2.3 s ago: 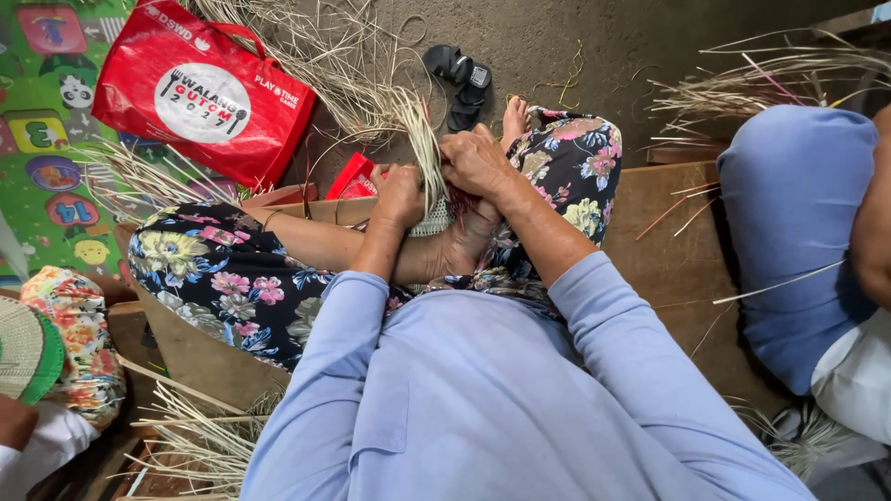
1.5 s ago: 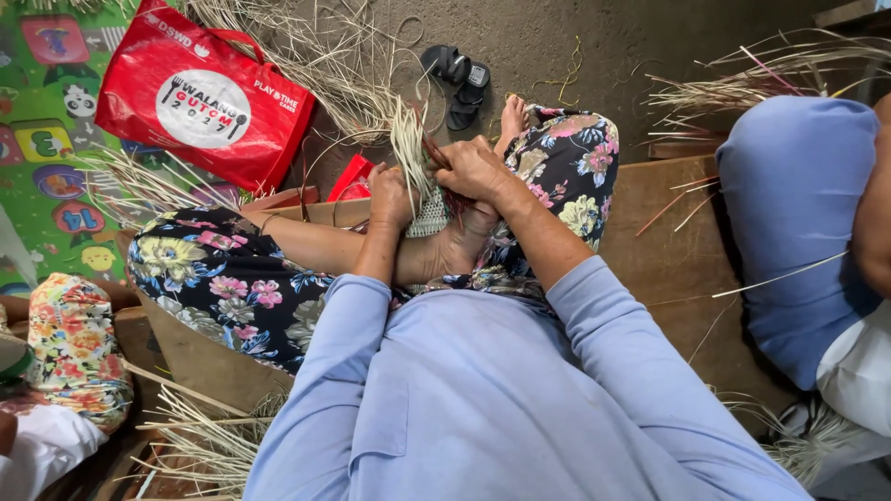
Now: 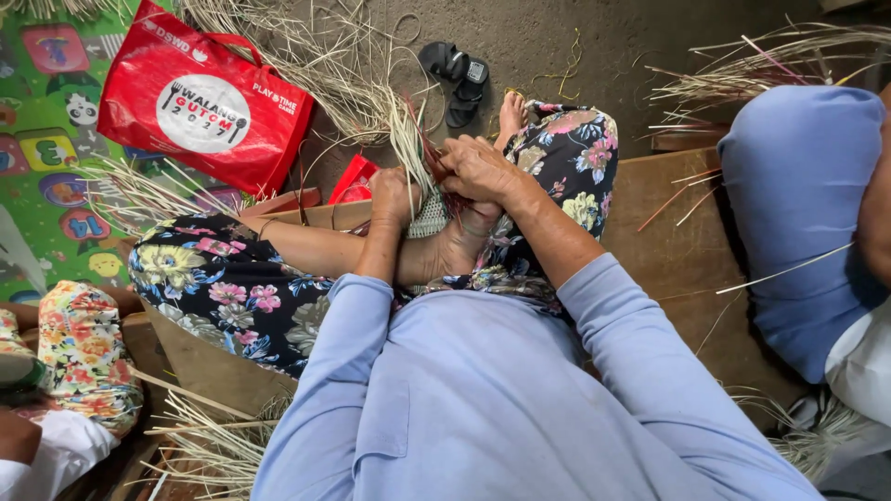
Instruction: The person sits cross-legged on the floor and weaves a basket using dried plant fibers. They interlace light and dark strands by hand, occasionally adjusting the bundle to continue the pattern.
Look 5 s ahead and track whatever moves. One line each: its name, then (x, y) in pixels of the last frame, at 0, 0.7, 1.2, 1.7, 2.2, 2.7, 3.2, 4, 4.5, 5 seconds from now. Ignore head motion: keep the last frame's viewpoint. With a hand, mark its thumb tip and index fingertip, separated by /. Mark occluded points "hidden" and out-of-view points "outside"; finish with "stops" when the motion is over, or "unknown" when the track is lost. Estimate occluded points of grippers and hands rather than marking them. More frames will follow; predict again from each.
left hand: (417, 188)/(412, 186) (427, 180)/(414, 185) (416, 186)/(407, 184) (421, 178)/(418, 178) (426, 186)/(416, 186) (420, 183)/(409, 184) (418, 180)/(414, 182) (424, 176)/(414, 181) (434, 181)/(420, 176) (437, 166)/(426, 164)
right hand: (441, 186)/(448, 178) (441, 171)/(449, 167) (447, 174)/(451, 170) (445, 176)/(449, 169) (439, 170)/(447, 165) (441, 167)/(442, 166) (440, 171)/(439, 171) (441, 181)/(439, 177) (445, 169)/(441, 161) (439, 184)/(445, 176)

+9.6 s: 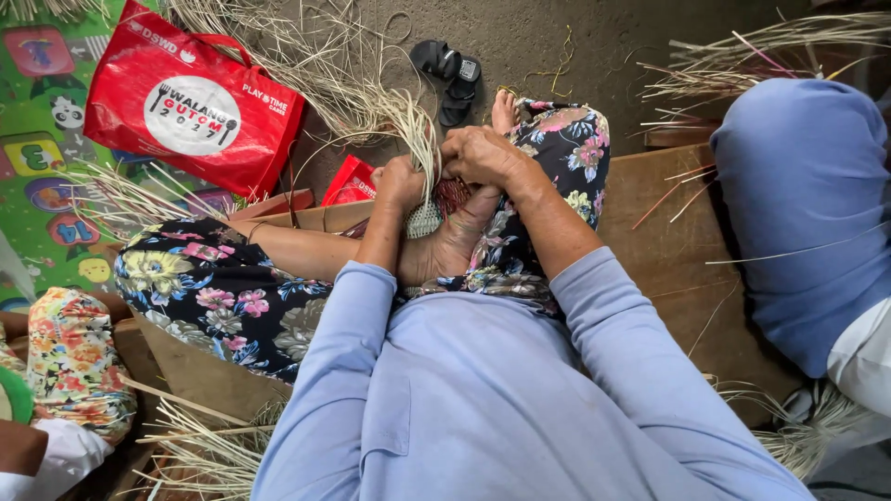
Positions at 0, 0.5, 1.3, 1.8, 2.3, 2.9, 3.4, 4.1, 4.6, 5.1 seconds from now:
partly woven basket with light and dark fibers: (429, 196) (436, 195) (434, 196) (433, 195) (431, 198) (418, 194) (411, 192) (426, 201) stops
left hand: (433, 173)/(423, 177) (416, 184)/(415, 182) (417, 179)/(413, 178) (423, 176)/(419, 176) (431, 171)/(415, 179) (407, 155)/(404, 139) (426, 136)/(419, 122) (311, 94)/(317, 62) (330, 38)/outside outside
right hand: (442, 169)/(443, 165) (444, 157)/(448, 157) (435, 149)/(425, 147) (438, 155)/(433, 151) (426, 186)/(444, 175) (402, 182)/(419, 135) (426, 200)/(408, 177) (519, 286)/(490, 279) (541, 296)/(523, 300) (608, 326)/(639, 312)

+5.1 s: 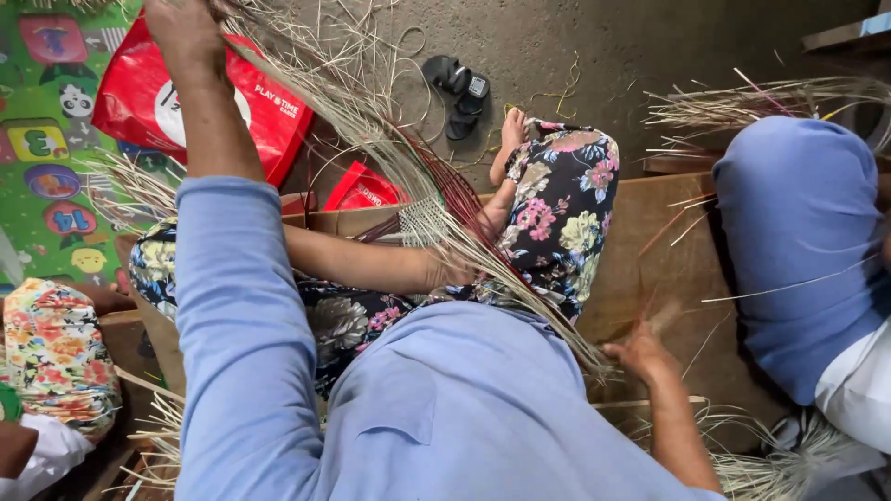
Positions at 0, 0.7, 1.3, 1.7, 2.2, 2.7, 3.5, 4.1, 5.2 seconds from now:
partly woven basket with light and dark fibers: (434, 212) (428, 214) (428, 194) (436, 194) (442, 199) (445, 201) (458, 208) (443, 201) (444, 202)
single dark fiber strand: hidden (445, 179) (496, 92) hidden hidden hidden hidden hidden hidden
left hand: outside (396, 208)/(385, 205) (487, 226)/(485, 204) (484, 232)/(485, 202) (459, 154)/(457, 151) (468, 141)/(437, 167) (537, 156)/(532, 165) (459, 145)/(433, 162) (460, 143)/(436, 166)
right hand: (604, 344)/(635, 331) (463, 178)/(448, 173) (543, 5)/(540, 13) (445, 169)/(440, 157) (460, 159)/(459, 163) stops

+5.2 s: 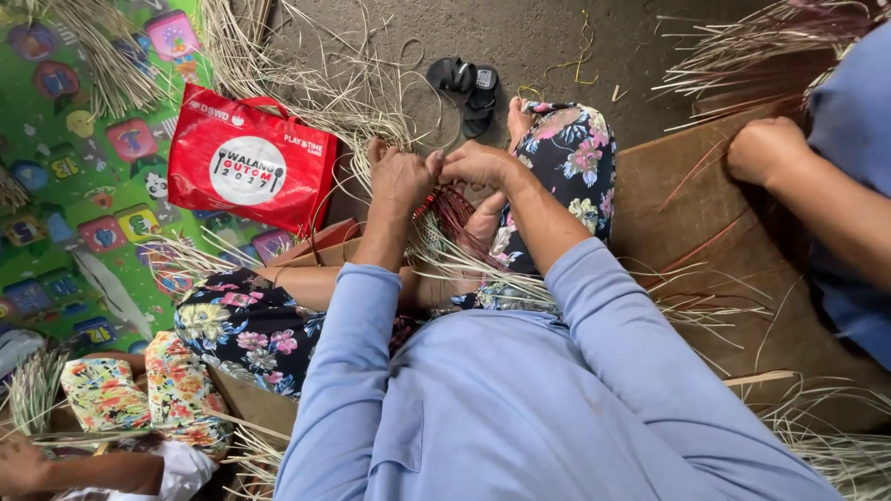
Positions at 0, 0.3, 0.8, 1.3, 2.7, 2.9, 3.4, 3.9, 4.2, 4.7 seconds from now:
partly woven basket with light and dark fibers: (437, 214) (441, 216) (434, 218) (434, 216) (420, 227) (421, 227) (422, 227) (421, 222) (419, 225) (390, 238)
single dark fiber strand: hidden hidden hidden hidden (405, 216) (407, 217) (408, 219) (384, 200) (398, 220) (373, 239)
left hand: (438, 153)/(425, 180) (436, 181)/(422, 189) (456, 151)/(462, 149) (427, 163)/(416, 169) (386, 238)/(382, 240) (385, 246)/(382, 243) (378, 245)/(379, 244) (168, 301)/(162, 296) (161, 337)/(177, 360) (175, 303)/(178, 297)
right hand: (443, 176)/(443, 177) (443, 178)/(436, 181) (445, 164)/(442, 169) (433, 178)/(434, 180) (423, 199)/(413, 183) (425, 200)/(414, 178) (436, 177)/(434, 178) (432, 183)/(438, 188) (430, 186)/(432, 186) (424, 230)/(407, 195)

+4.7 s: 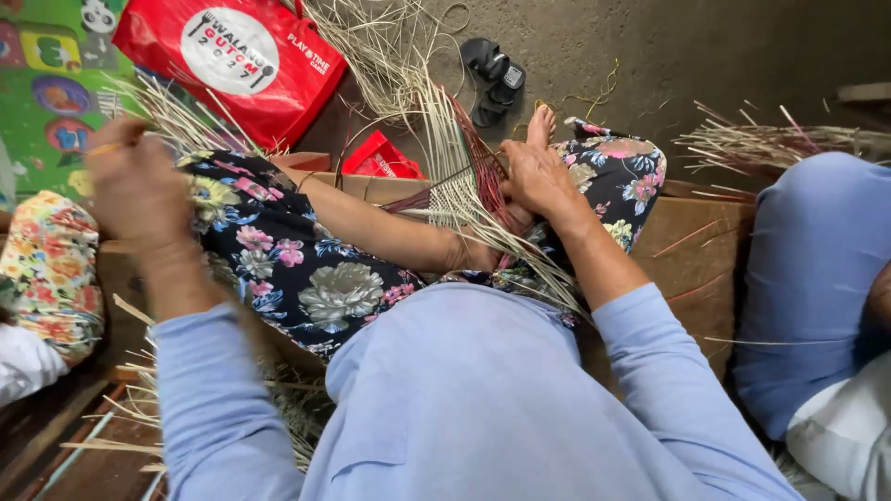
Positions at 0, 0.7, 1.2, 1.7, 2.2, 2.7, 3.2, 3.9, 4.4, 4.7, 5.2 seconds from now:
partly woven basket with light and dark fibers: (461, 186) (455, 190) (453, 184) (449, 187) (446, 187) (442, 189) stops
left hand: (168, 146)/(173, 141) (421, 187)/(437, 178) (426, 180)/(432, 175) (422, 181)/(429, 176) (422, 184)/(425, 174) (422, 186)/(423, 167) (428, 180)/(425, 162) (423, 176)/(427, 171) (431, 181)/(417, 177) stops
right hand: (501, 194)/(499, 152) (443, 43)/(440, 39) (472, 189)/(475, 176) (465, 186)/(470, 176) (454, 182)/(465, 181) (451, 185)/(457, 183) (438, 193)/(450, 188) (439, 182)/(452, 180) (441, 196)/(450, 188) (437, 167)/(447, 167) (443, 195)/(449, 187)

